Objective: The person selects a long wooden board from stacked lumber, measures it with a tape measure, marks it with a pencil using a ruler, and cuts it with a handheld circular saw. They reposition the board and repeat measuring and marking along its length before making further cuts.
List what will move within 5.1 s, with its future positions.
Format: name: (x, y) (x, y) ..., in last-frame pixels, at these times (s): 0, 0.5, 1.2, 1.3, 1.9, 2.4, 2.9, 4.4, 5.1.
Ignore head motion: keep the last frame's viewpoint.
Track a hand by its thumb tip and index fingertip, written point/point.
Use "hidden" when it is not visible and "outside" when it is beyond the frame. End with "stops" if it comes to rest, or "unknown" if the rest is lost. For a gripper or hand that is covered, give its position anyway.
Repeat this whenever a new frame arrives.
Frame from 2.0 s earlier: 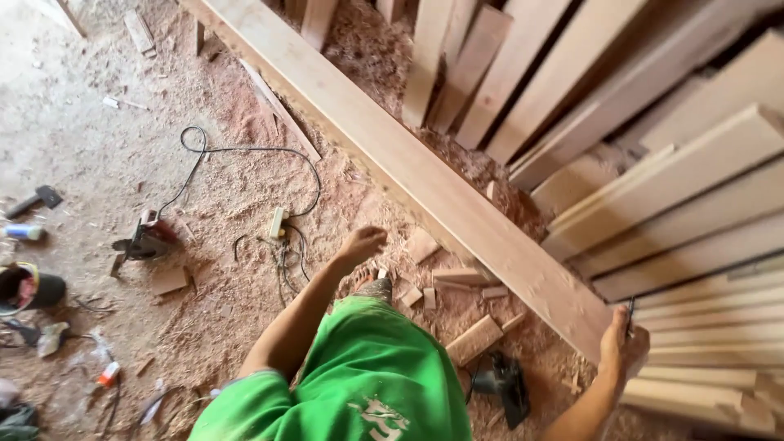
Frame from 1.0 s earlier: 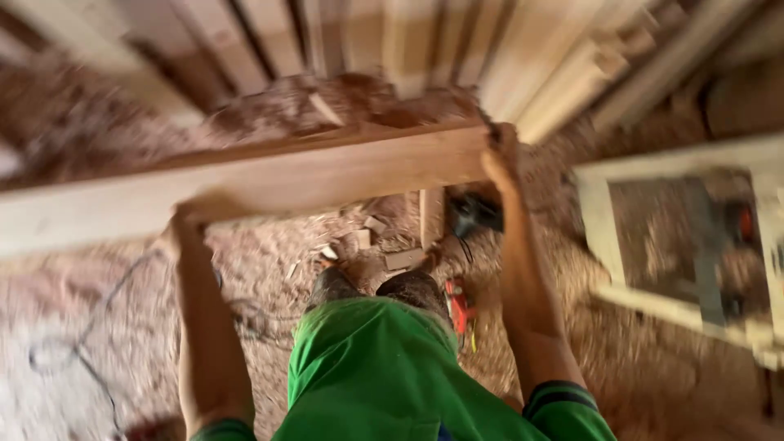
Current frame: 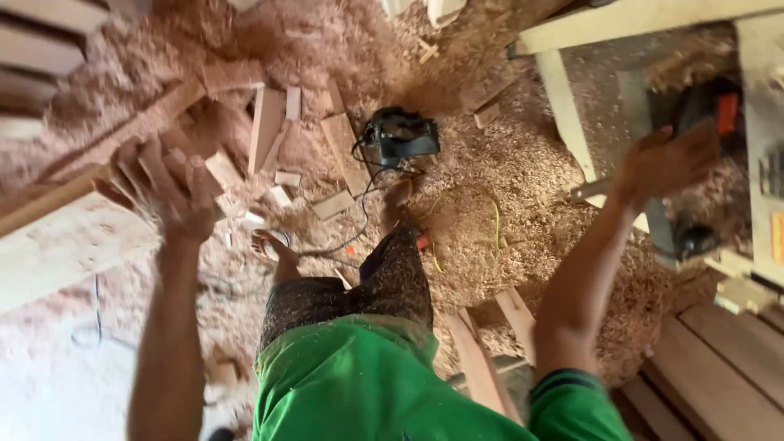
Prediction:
long wooden board: (74, 245) (70, 167) (12, 199) outside outside outside (2, 305) (136, 206) (165, 188)
black handheld circular saw: (398, 137) (398, 137) (399, 156) (408, 157) (387, 110) outside outside outside outside
left hand: (197, 156)/(160, 136) (203, 178)/(148, 134) (187, 207)/(140, 160) (183, 207)/(140, 159) (215, 168)/(174, 136) (145, 172)/(115, 253) (157, 203)/(165, 286) (220, 192)/(261, 163) (372, 123)/(415, 82)
right hand: (691, 113)/(696, 107) (336, 155)/(338, 147) (358, 163)/(365, 155) (366, 171)/(377, 177) (359, 150)/(340, 109) (232, 41)/outside outside outside outside

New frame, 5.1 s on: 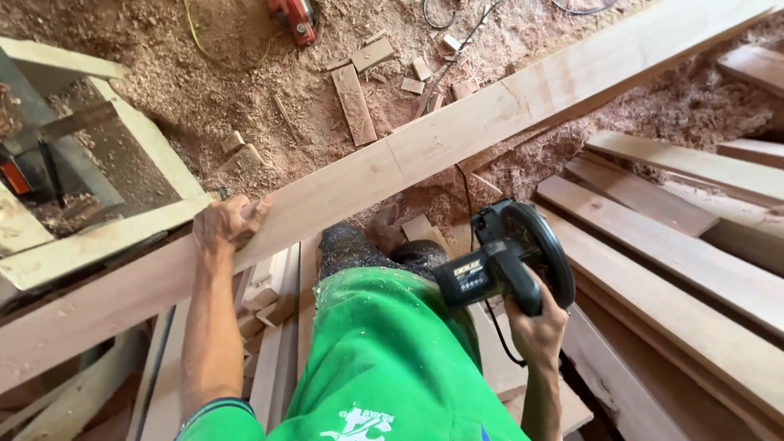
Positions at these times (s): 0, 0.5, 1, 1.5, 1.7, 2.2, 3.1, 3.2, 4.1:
black handheld circular saw: (508, 260) (454, 249) (428, 242) (421, 230) (419, 229) (414, 223) (413, 222) stops
left hand: (267, 201)/(244, 224) (344, 178)/(310, 190) (330, 184)/(292, 192) (329, 188)/(293, 191) (330, 187)/(294, 189) (334, 195)/(293, 183) (337, 193)/(295, 184) stops
right hand: (509, 294)/(525, 266) (483, 295)/(479, 289) (462, 282)/(464, 271) (454, 271)/(454, 268) (449, 268)/(451, 267) (447, 266)/(449, 258) (444, 263)/(445, 255) stops

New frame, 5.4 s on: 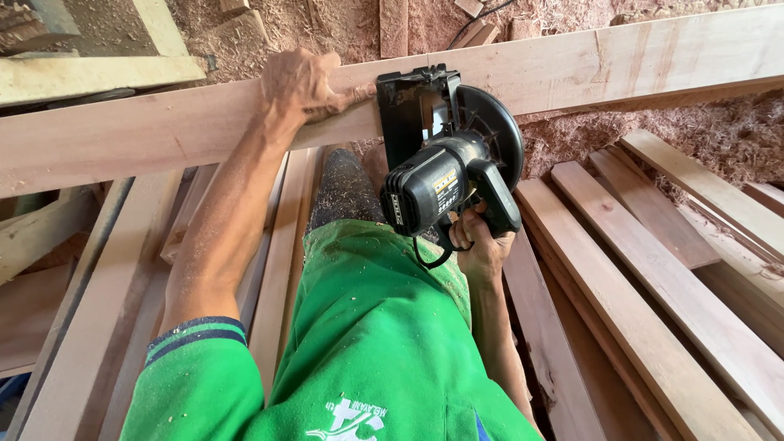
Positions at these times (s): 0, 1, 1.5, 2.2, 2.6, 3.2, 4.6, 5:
long wooden board: (508, 76) (521, 72) (532, 73) (538, 76) (539, 77) (560, 78) (585, 77) (629, 56)
black handheld circular saw: (448, 156) (445, 142) (448, 136) (448, 128) (445, 125) (444, 122) (446, 98) (451, 59)
left hand: (365, 100)/(320, 79) (359, 96)/(317, 83) (356, 93)/(320, 84) (351, 74)/(319, 91) (332, 67)/(314, 92) (359, 103)/(311, 95) (359, 104)/(309, 100) (368, 142)/(329, 131)
right hand: (469, 215)/(477, 209) (470, 202)/(475, 198) (472, 194)/(475, 188) (472, 188)/(476, 184) (470, 185)/(472, 175) (465, 179)/(466, 175) (466, 153)/(475, 145) (468, 115)/(479, 108)

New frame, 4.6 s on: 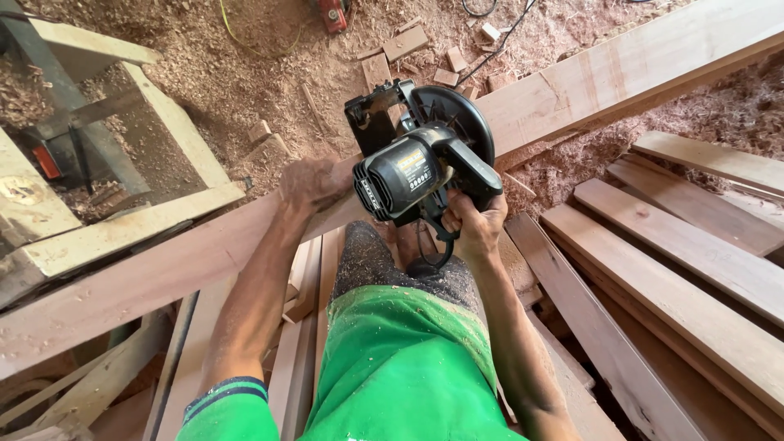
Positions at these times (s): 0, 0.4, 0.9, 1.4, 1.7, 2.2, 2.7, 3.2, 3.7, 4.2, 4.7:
long wooden board: (539, 104) (570, 78) stops
shorter sawn wooden plank: hidden (201, 280) (284, 259) (195, 341) (165, 244) (171, 19) outside outside outside outside outside
black handheld circular saw: (423, 153) (414, 120) (564, 158) (582, 249) (568, 262) (515, 268) (391, 292) (324, 234) (334, 177) (382, 183) (385, 188)
left hand: (362, 179)/(322, 186) (376, 208)/(343, 207) (337, 230)/(314, 231) (115, 341)/(207, 298) (15, 173)/(138, 212) outside outside outside outside outside outside
right hand: (453, 193)/(460, 184) (443, 161)/(453, 153) (563, 248)/(588, 225) (563, 286)/(592, 271) (542, 293)/(569, 267) (511, 239)/(538, 234) (410, 256)/(424, 264) (375, 214)/(370, 217) (397, 177)/(411, 189) (401, 150)/(417, 154) (378, 86)/(384, 92)

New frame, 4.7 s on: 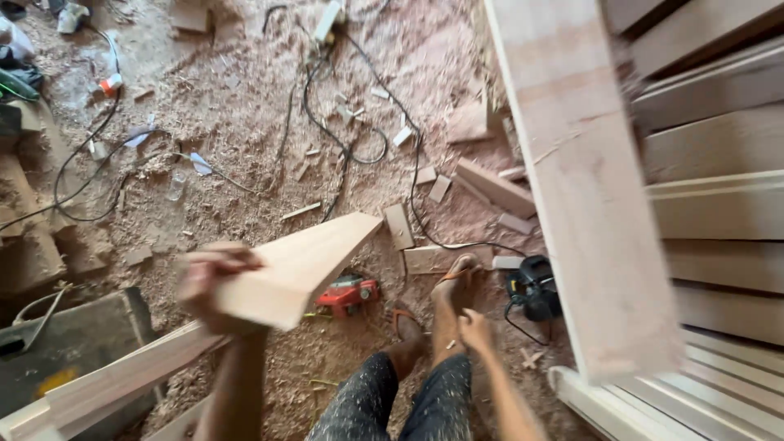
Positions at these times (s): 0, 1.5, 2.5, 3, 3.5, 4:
shorter sawn wooden plank: (306, 263) (323, 381) (368, 307) (531, 179) (539, 35) (546, 84)
left hand: (197, 275)/(228, 261) (319, 388)/(355, 379) (344, 292)/(374, 275) (525, 231)/(528, 213) (530, 177)/(488, 183) (485, 317)/(479, 301)
right hand: (454, 305)/(459, 295) outside/(334, 430) outside outside outside outside

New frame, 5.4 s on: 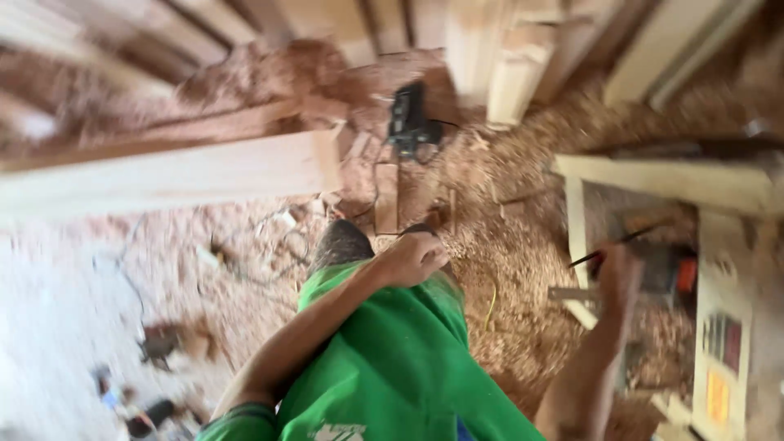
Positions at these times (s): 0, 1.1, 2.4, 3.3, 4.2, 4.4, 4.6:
shorter sawn wooden plank: (159, 181) (159, 181) (250, 136) (281, 145) (258, 189) stops
black tape measure: (600, 263) (115, 272) (114, 212) (78, 193) (346, 167) (375, 162) (373, 162)
dark pencil: (612, 245) hidden hidden hidden (394, 122) hidden hidden
left hand: (448, 259)/(445, 253) (218, 234)/(234, 233) (230, 163)/(195, 102) (218, 226)/(193, 189) (191, 229)/(170, 199) (200, 223)/(167, 198) (203, 226)/(161, 203)
right hand: (609, 238)/(589, 254) (230, 261)/(213, 233) (227, 176)/(239, 162) (146, 179)/(166, 173) (410, 172)/(403, 145) (425, 174)/(418, 148) (419, 176)/(412, 150)

